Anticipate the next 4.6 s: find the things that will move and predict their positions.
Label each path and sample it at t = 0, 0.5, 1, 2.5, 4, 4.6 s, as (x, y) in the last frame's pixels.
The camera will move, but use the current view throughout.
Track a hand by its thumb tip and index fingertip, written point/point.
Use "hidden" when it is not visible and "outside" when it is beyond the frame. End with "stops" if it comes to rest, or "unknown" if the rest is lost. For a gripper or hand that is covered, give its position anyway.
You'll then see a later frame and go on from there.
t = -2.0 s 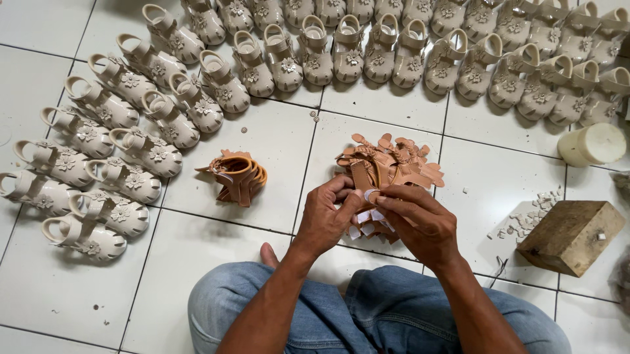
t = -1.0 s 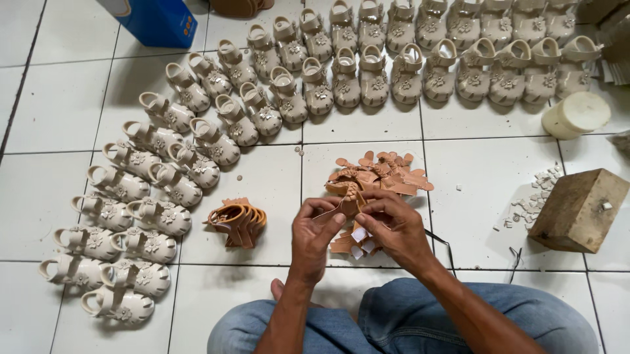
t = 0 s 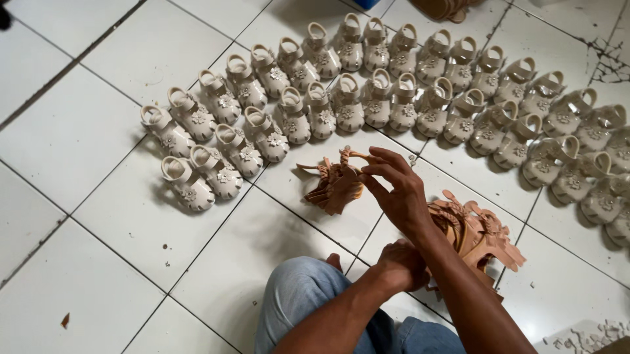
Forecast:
tan leather sandal upper: hidden hidden (452, 241) (458, 247) (447, 246) (478, 225)
left hand: (428, 271)/(425, 263) (433, 267)/(434, 250) (421, 253)/(429, 241) (450, 231)/(455, 244) (443, 250)/(445, 219) (431, 239)/(431, 236)
right hand: (365, 180)/(366, 172) (348, 194)/(345, 186) (482, 221)/(492, 211) (473, 266)/(481, 258) (451, 263)/(449, 255) (489, 237)/(492, 227)

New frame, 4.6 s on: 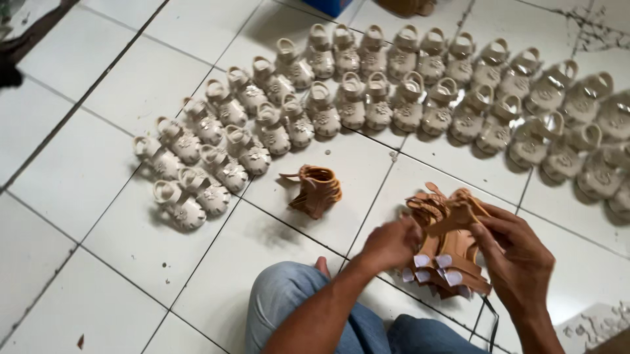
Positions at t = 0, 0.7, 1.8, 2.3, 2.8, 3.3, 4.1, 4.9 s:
tan leather sandal upper: (458, 214) (329, 188) hidden hidden hidden hidden hidden hidden
tan leather sandal upper: hidden hidden hidden (421, 233) (483, 259) (456, 238) (443, 243) (438, 247)
left hand: (422, 233)/(423, 231) (447, 276)/(452, 265) (303, 180)/(280, 158) (410, 249)/(396, 226) (438, 264)/(452, 246) (435, 246)/(449, 235) (434, 232)/(440, 245) (436, 242)/(441, 250)
right hand: (470, 225)/(472, 215) (346, 190)/(345, 182) (375, 224)/(383, 191) (430, 219)/(439, 201) (515, 243)/(524, 223) (509, 252)/(520, 245) (466, 266)/(474, 252) (446, 268)/(444, 255)

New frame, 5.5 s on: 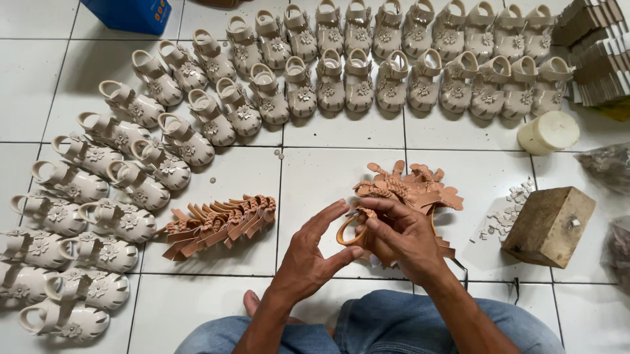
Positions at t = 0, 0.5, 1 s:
tan leather sandal upper: (362, 231) (363, 244) (352, 221)
left hand: (361, 249)/(349, 207) (332, 229)/(342, 215) (340, 218)/(345, 221)
right hand: (369, 221)/(360, 202) (372, 226)/(360, 212) (355, 237)/(358, 223)

